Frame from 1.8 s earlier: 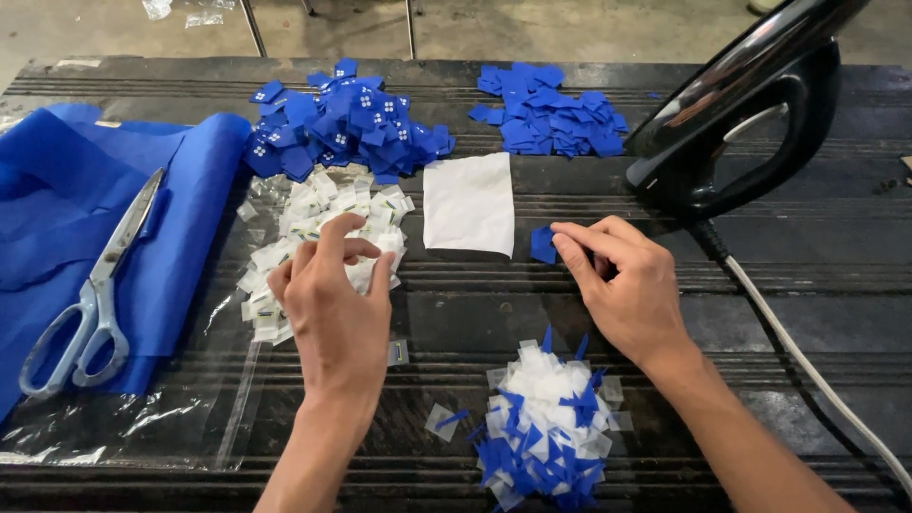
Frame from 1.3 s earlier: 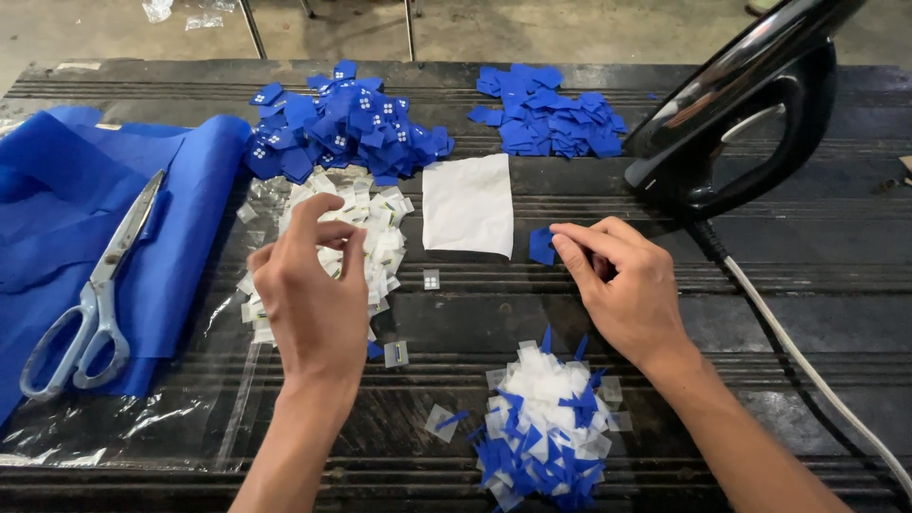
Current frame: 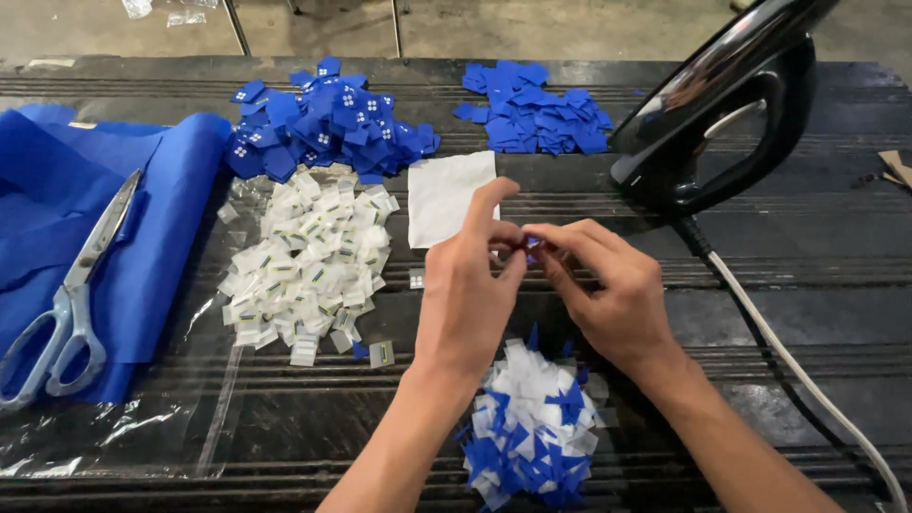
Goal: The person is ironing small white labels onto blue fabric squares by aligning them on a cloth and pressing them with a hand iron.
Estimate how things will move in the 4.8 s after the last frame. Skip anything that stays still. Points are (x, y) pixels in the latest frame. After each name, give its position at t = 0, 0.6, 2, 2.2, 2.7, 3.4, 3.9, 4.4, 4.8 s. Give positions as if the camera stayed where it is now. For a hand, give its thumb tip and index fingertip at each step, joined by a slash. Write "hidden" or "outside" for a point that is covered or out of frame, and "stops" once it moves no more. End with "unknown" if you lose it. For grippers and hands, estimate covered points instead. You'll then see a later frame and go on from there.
left hand: (522, 258)/(518, 190) (530, 245)/(524, 169) (533, 231)/(520, 181) (527, 226)/(515, 184) (522, 242)/(517, 239) stops
right hand: (530, 249)/(522, 222) (541, 238)/(540, 226) (536, 248)/(546, 221) (538, 236)/(545, 217) (541, 238)/(537, 215) (542, 238)/(538, 215) (539, 236)/(534, 217) (549, 226)/(543, 209) (547, 221)/(542, 205)

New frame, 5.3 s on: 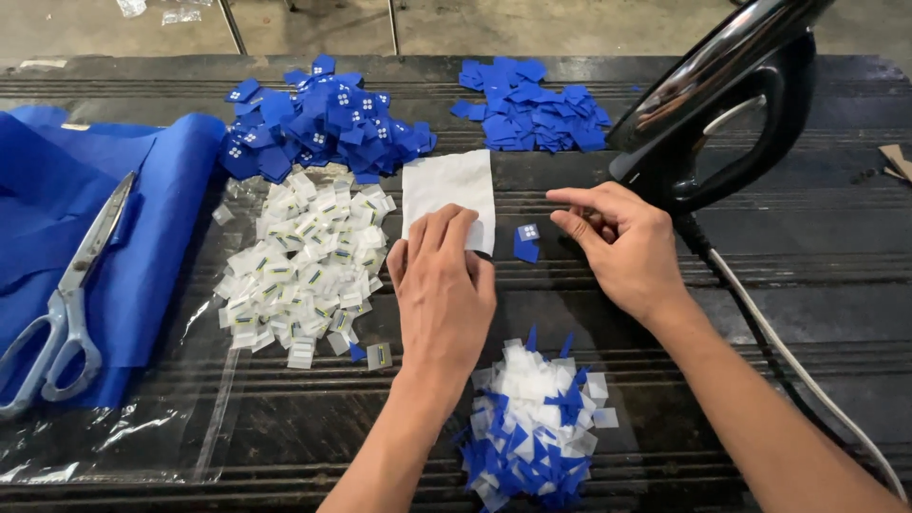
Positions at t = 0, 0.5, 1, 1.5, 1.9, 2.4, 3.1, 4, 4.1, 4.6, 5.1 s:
black clothes iron: (721, 105) (721, 105) (721, 105) (721, 105) (721, 105) (721, 105) (721, 105) (676, 84) (653, 122) (665, 212) (681, 237)
white pressing cloth: (449, 200) (468, 166) (529, 203) (531, 236) (524, 245) (520, 247) (527, 250) stops
left hand: (467, 261)/(477, 218) (460, 204)/(478, 179) (514, 255)/(514, 190) (490, 208)/(466, 171) (483, 217)/(460, 179) (501, 217)/(494, 178) (515, 248)/(513, 227) (511, 254)/(508, 234) stops
right hand: (554, 212)/(548, 194) (570, 197)/(554, 163) (595, 190)/(559, 177) (559, 212)/(559, 191) (559, 218)/(564, 192) (555, 221)/(562, 199) (611, 182)/(609, 177) (706, 63)/(733, 82) (664, 77)/(706, 82) (615, 135)/(671, 159) (630, 177)/(685, 188)

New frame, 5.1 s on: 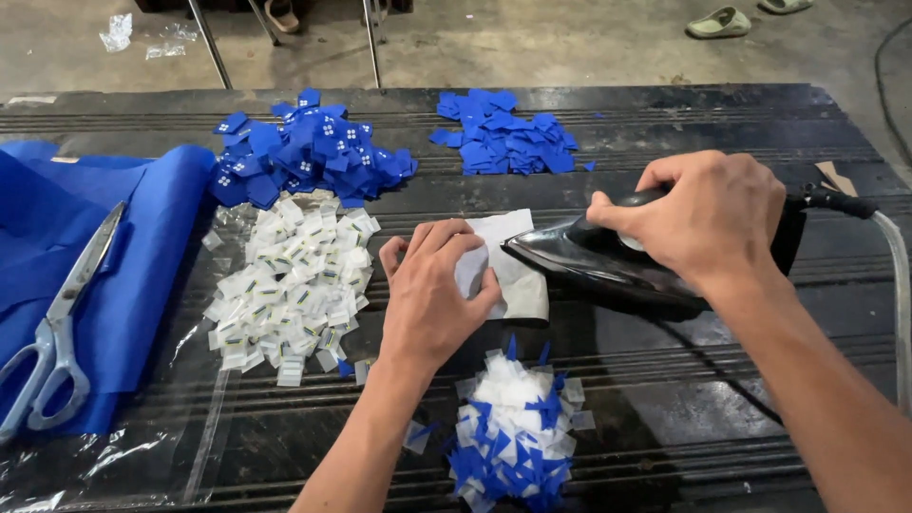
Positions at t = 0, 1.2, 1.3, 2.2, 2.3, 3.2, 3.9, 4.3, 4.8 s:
black clothes iron: (641, 249) (639, 247) (636, 244) (648, 195) (647, 156) (677, 124) stops
left hand: (487, 274)/(482, 252) (488, 275)/(483, 253) (486, 273)/(482, 253) (485, 276)/(481, 250) (485, 274)/(481, 249) (484, 274)/(482, 251) (484, 274)/(482, 252) (513, 281)/(501, 244) (508, 310)/(501, 264)
right hand: (592, 197)/(642, 205) (586, 197)/(636, 216) (586, 194)/(636, 208) (638, 127)/(663, 146) (682, 82)/(696, 145) (757, 117)/(720, 151) (760, 159)/(762, 180) (539, 230)/(541, 220) (551, 228)/(548, 220)

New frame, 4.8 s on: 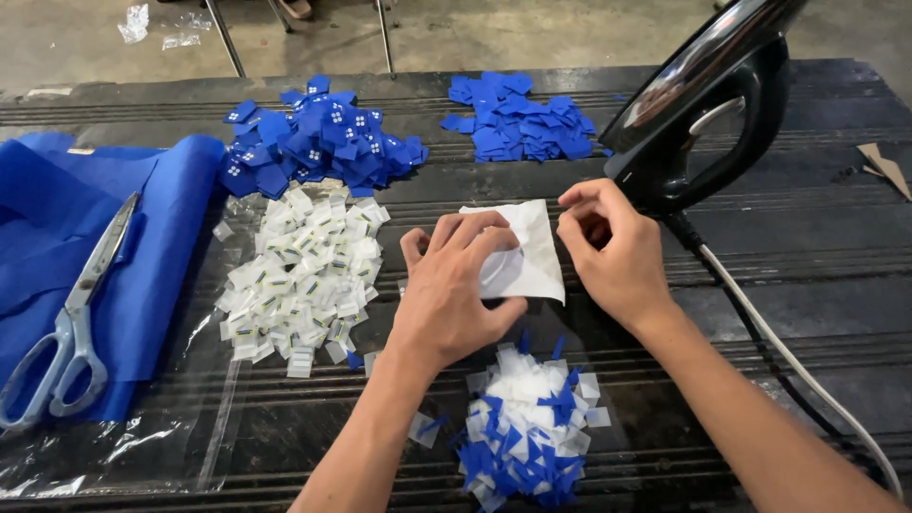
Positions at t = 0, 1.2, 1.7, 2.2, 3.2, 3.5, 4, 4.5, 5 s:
white pressing cloth: (513, 252) (449, 220) stops
small blue fabric piece: hidden (519, 247) (522, 237) (529, 231) (540, 231) (536, 234) (531, 230) (526, 229) (524, 232)
small translucent white label: hidden (519, 237) (522, 228) (530, 226) (542, 227) (536, 230) (528, 223) stops
left hand: (520, 302)/(513, 254) (494, 258)/(471, 234) (472, 233)/(466, 218) (512, 251)/(518, 203) (524, 240)/(524, 199) (524, 240)/(520, 199) (518, 240)/(514, 196) stops
right hand: (566, 216)/(564, 207) (520, 247)/(528, 239) (518, 242)/(524, 219) (526, 240)/(526, 213) (534, 250)/(529, 202) (524, 251)/(531, 205) (520, 245)/(532, 227) stops

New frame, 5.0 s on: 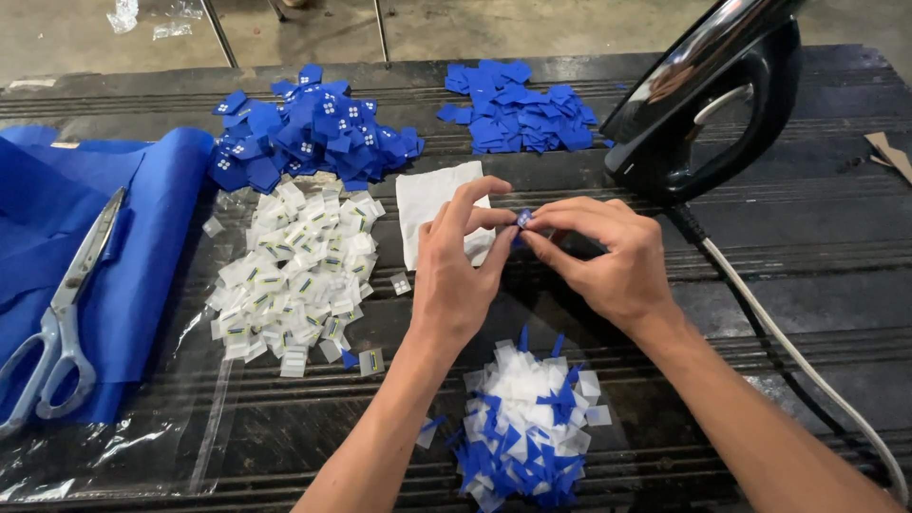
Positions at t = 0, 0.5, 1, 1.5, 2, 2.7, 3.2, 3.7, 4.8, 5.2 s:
small translucent white label: (524, 218) (523, 218) (523, 219) (547, 209) (524, 340) hidden hidden hidden hidden hidden
left hand: (511, 233)/(510, 186) (507, 231)/(506, 185) (508, 232)/(506, 187) (499, 224)/(497, 184) (495, 221)/(491, 185) (494, 220)/(484, 182) (500, 221)/(488, 189) (500, 223)/(484, 186) (505, 230)/(491, 192) (500, 226)/(483, 187)
right hand: (521, 235)/(528, 227) (528, 231)/(530, 222) (530, 228)/(535, 217) (549, 208)/(551, 195) (527, 328)/(513, 323) (536, 205)/(539, 175) (513, 224)/(520, 218) (510, 225)/(517, 221) (514, 220)/(516, 219) (511, 213)/(510, 209)

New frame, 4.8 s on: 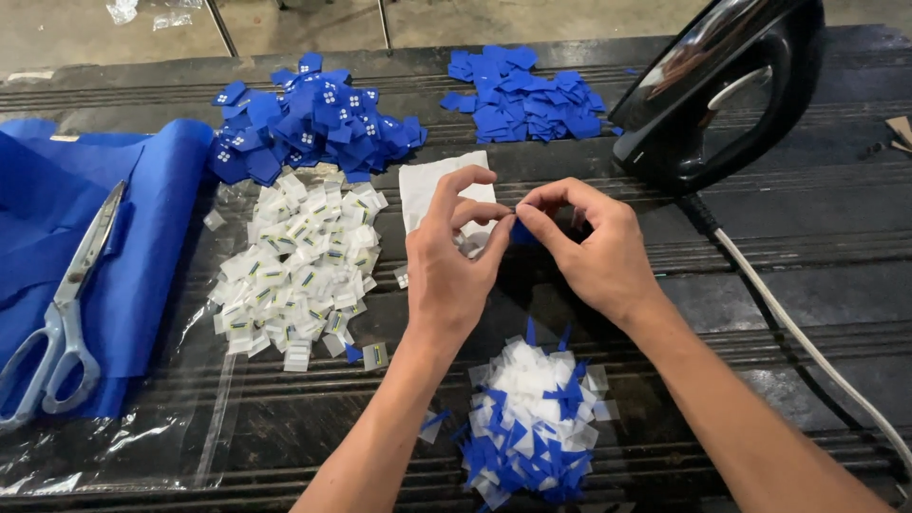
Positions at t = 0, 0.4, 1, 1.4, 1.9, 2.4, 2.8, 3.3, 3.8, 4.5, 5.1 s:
small blue fabric piece: (520, 225) (522, 224) (521, 218) (520, 221) (508, 210) (436, 171) hidden hidden hidden hidden hidden
left hand: (511, 221)/(496, 181) (505, 217)/(488, 177) (504, 213)/(481, 174) (505, 214)/(482, 176) (496, 209)/(479, 177) (420, 169)/(415, 158) (330, 113)/(329, 104) (472, 178)/(474, 163) (485, 202)/(486, 189) (504, 211)/(505, 185) (494, 214)/(502, 186)
right hand: (520, 211)/(522, 209) (517, 204)/(516, 200) (530, 193)/(518, 200) (523, 196)/(516, 206) (519, 203)/(515, 212) (515, 208)/(514, 214) (518, 207)/(515, 216) (521, 195)/(512, 178) (494, 167)/(496, 136) (516, 161)/(516, 148) (515, 163)/(511, 137)

